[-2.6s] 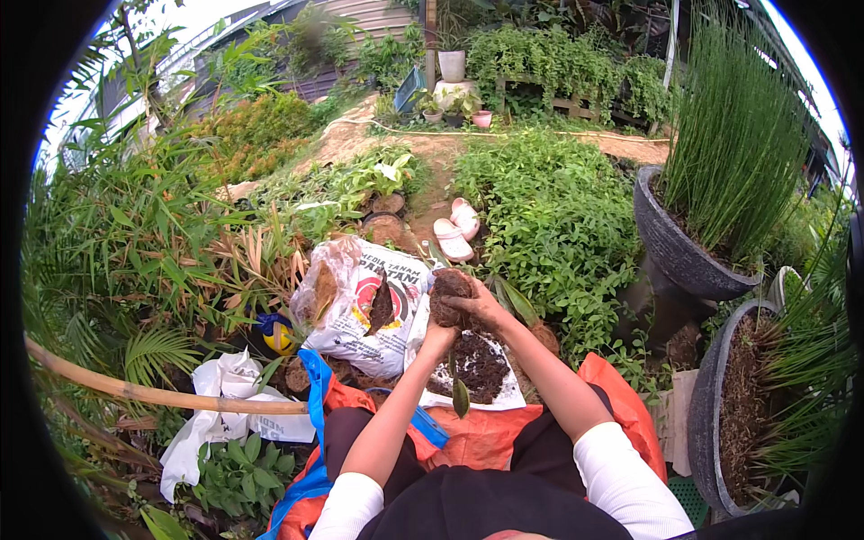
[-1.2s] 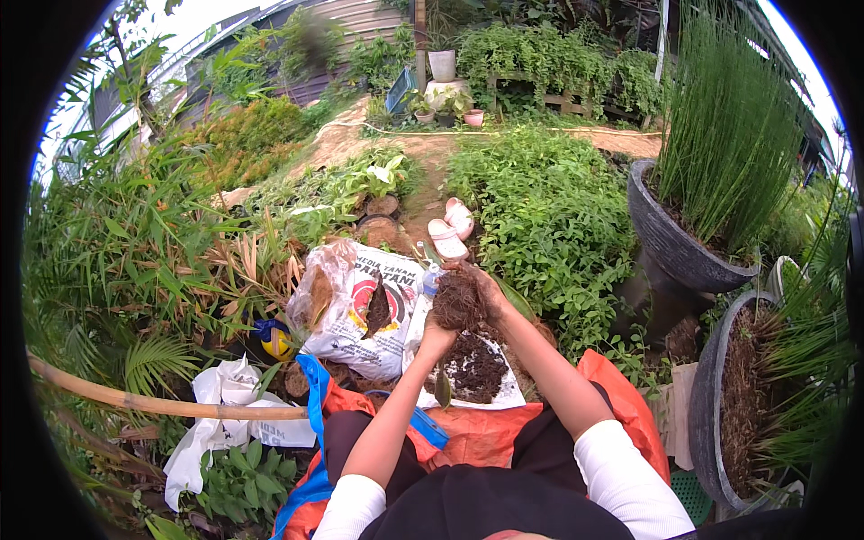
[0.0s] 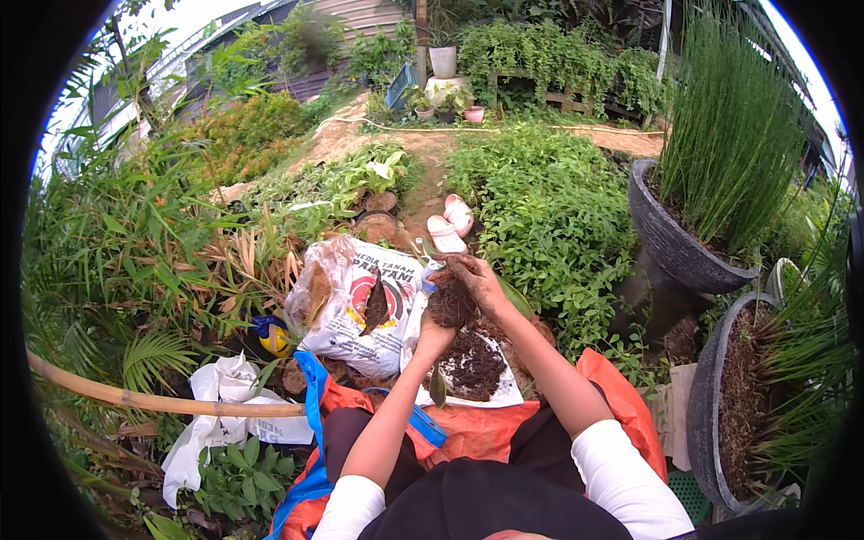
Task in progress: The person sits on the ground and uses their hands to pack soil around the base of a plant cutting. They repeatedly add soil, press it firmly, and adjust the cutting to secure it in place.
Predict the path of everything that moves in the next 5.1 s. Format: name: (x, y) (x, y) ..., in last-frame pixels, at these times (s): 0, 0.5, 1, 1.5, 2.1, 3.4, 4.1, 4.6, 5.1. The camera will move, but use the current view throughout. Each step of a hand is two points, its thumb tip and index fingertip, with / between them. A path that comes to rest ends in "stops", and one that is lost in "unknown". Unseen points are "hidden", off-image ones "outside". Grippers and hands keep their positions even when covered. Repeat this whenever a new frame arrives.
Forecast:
soil ball with snake plant cutting: (452, 300) (451, 303) (449, 305) (446, 304) (440, 296) (454, 292) (429, 307) (424, 299) (425, 301)
left hand: (463, 316)/(456, 298) (461, 319)/(456, 304) (461, 320)/(454, 301) (464, 322)/(455, 302) (455, 319)/(451, 298) (462, 316)/(448, 294) (407, 299)/(421, 288) (396, 287)/(420, 280) (401, 291)/(417, 282)
right hand: (443, 268)/(435, 271) (442, 273)/(434, 268) (434, 284)/(428, 283) (434, 276)/(427, 285) (425, 296)/(430, 286) (443, 274)/(447, 270) (428, 290)/(420, 290) (435, 277)/(427, 277) (431, 284)/(420, 284)

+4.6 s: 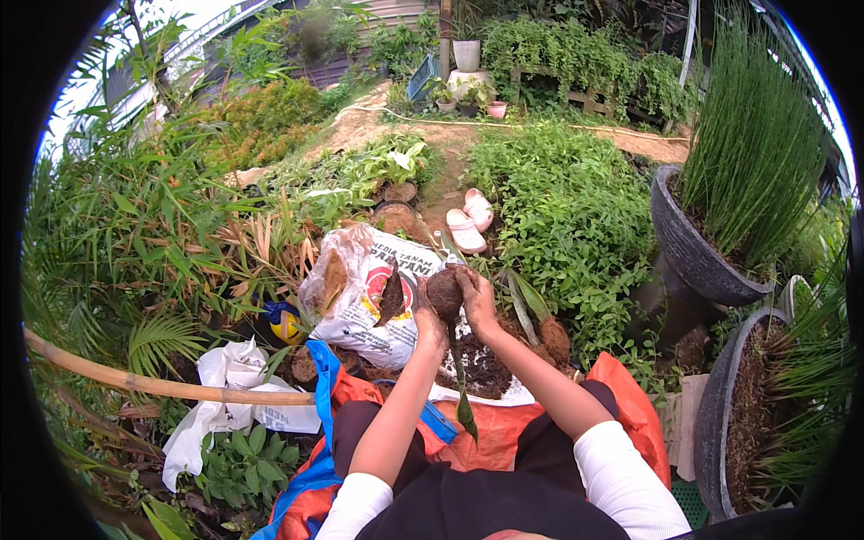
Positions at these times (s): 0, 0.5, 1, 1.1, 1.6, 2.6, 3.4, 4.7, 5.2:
soil ball with snake plant cutting: (445, 293) (446, 296) (455, 294) (455, 299) (472, 295) (464, 292) (461, 297) (474, 290) (480, 290)
left hand: (418, 280)/(442, 274) (422, 284)/(439, 276) (433, 279)/(448, 277) (432, 282)/(448, 277) (450, 279)/(469, 272) (437, 279)/(454, 269) (441, 282)/(458, 271) (490, 308)/(484, 290) (501, 310)/(488, 285)
right hand: (458, 271)/(449, 271) (454, 278)/(443, 278) (460, 275)/(454, 272) (460, 282)/(461, 271) (481, 272)/(473, 279) (475, 273)/(463, 272) (473, 271)/(466, 269) (474, 290)/(472, 271) (482, 275)/(477, 260)

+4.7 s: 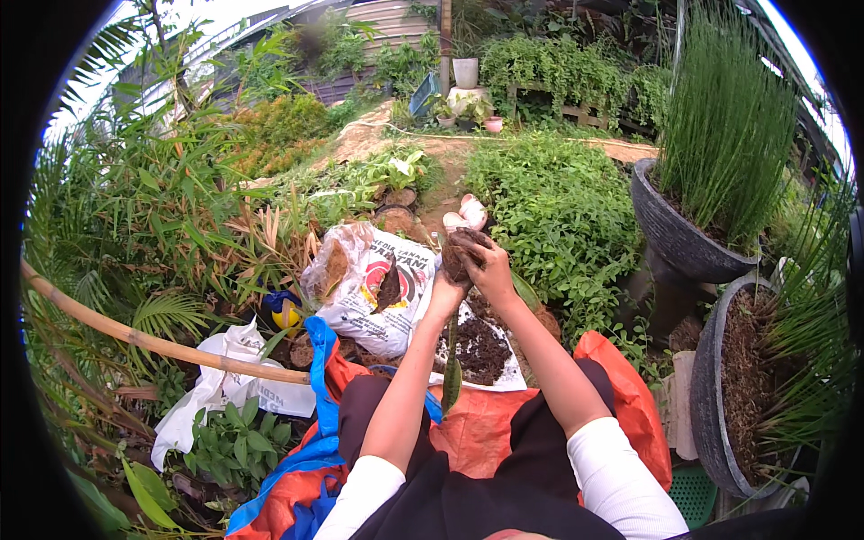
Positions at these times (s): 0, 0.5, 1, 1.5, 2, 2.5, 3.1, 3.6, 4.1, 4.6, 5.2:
soil ball with snake plant cutting: (460, 256) (466, 258) (466, 259) (469, 259) (470, 258) (471, 261) (474, 271) (471, 269) stops
left hand: (476, 274)/(471, 260) (485, 278)/(474, 256) (482, 278)/(468, 258) (475, 276)/(464, 258) (475, 277)/(464, 257) (476, 279)/(455, 258) (484, 284)/(474, 271) (484, 293)/(479, 275) (489, 282)/(476, 257) (489, 288)/(478, 266) (483, 279)/(477, 268)
right hand: (459, 254)/(458, 237) (467, 241)/(463, 230) (458, 253)/(459, 236) (458, 250)/(464, 231) (458, 256)/(462, 234) (467, 246)/(465, 230) (467, 251)/(466, 250) (466, 251)/(461, 241) (461, 255)/(461, 238) (466, 251)/(464, 243) (454, 279)/(459, 247)

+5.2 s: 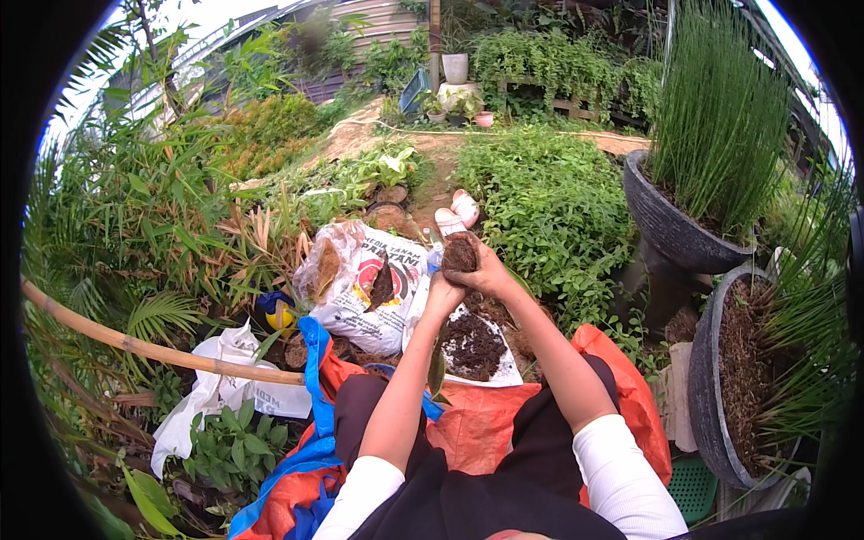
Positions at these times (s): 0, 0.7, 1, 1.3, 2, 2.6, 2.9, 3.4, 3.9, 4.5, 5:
left hand: (475, 274)/(469, 263) (480, 282)/(471, 264) (480, 283)/(471, 266) (469, 280)/(460, 272) (482, 283)/(476, 268) (488, 287)/(480, 269) (484, 290)/(472, 270) (483, 284)/(471, 263) (482, 298)/(482, 281) (485, 283)/(478, 268) (487, 290)/(480, 272)
right hand: (446, 275)/(450, 242) (458, 247)/(457, 238) (446, 256)/(457, 233) (443, 266)/(456, 238) (466, 234)/(458, 235) (452, 244)/(450, 247) (461, 236)/(456, 241) (456, 241)/(450, 247) (459, 244)/(447, 257) (457, 244)/(454, 252) (465, 245)/(462, 249)

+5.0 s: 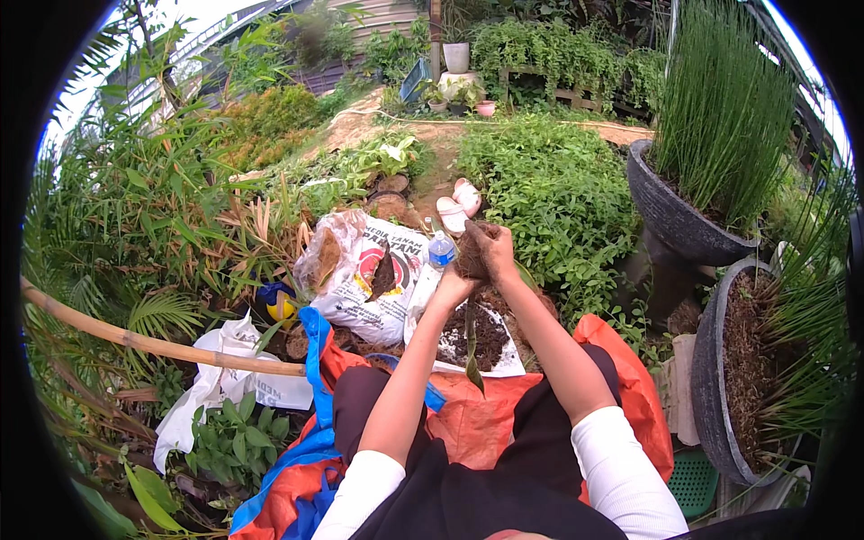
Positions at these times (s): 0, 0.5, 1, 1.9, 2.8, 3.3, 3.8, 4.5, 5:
soil ball with snake plant cutting: (473, 252) (473, 243) (474, 242) (469, 249) (476, 249) (452, 261) (450, 255) (462, 258) (458, 267)
left hand: (490, 274)/(482, 255) (488, 268)/(477, 248) (486, 271)/(476, 252) (487, 274)/(480, 263) (489, 274)/(472, 256) (429, 240)/(457, 235) (434, 243)/(445, 236) (431, 241)/(461, 231) (434, 246)/(457, 234)
right hand: (467, 228)/(464, 233) (469, 219)/(466, 225) (464, 219)/(463, 221) (463, 220)/(459, 228) (479, 215)/(475, 221) (468, 216)/(462, 222) (464, 239)/(457, 234) (474, 205)/(466, 215) (444, 226)/(440, 229)

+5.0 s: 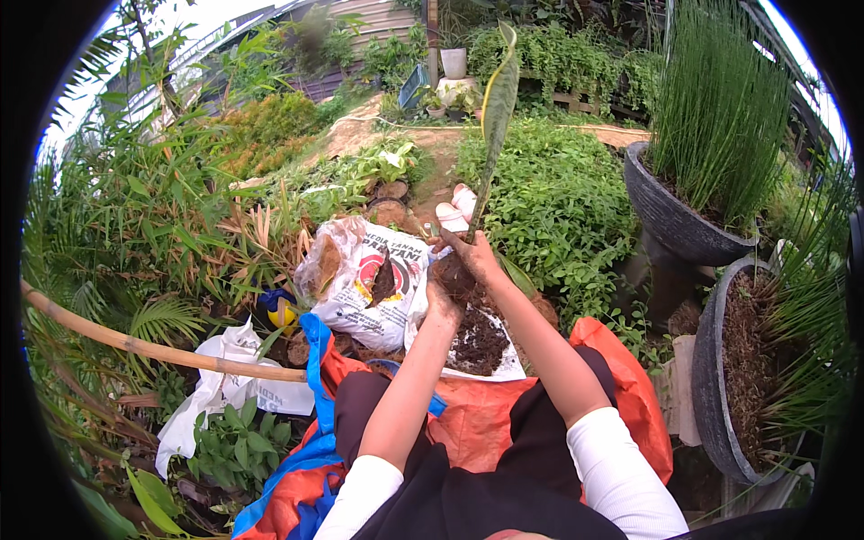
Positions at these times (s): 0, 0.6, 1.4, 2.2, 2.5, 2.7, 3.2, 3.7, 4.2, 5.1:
soil ball with snake plant cutting: (456, 277) (442, 275) (447, 268) (446, 266) (450, 258) (441, 262) (451, 259) (448, 257) (444, 253) (450, 258)
left hand: (432, 256)/(455, 244) (425, 261)/(442, 248) (423, 251)/(449, 242) (423, 252)/(443, 241) (421, 244)/(434, 236) (418, 246)/(431, 240) (434, 247)/(436, 238) (433, 248)/(436, 237) (423, 245)/(437, 236) (421, 240)/(433, 229)

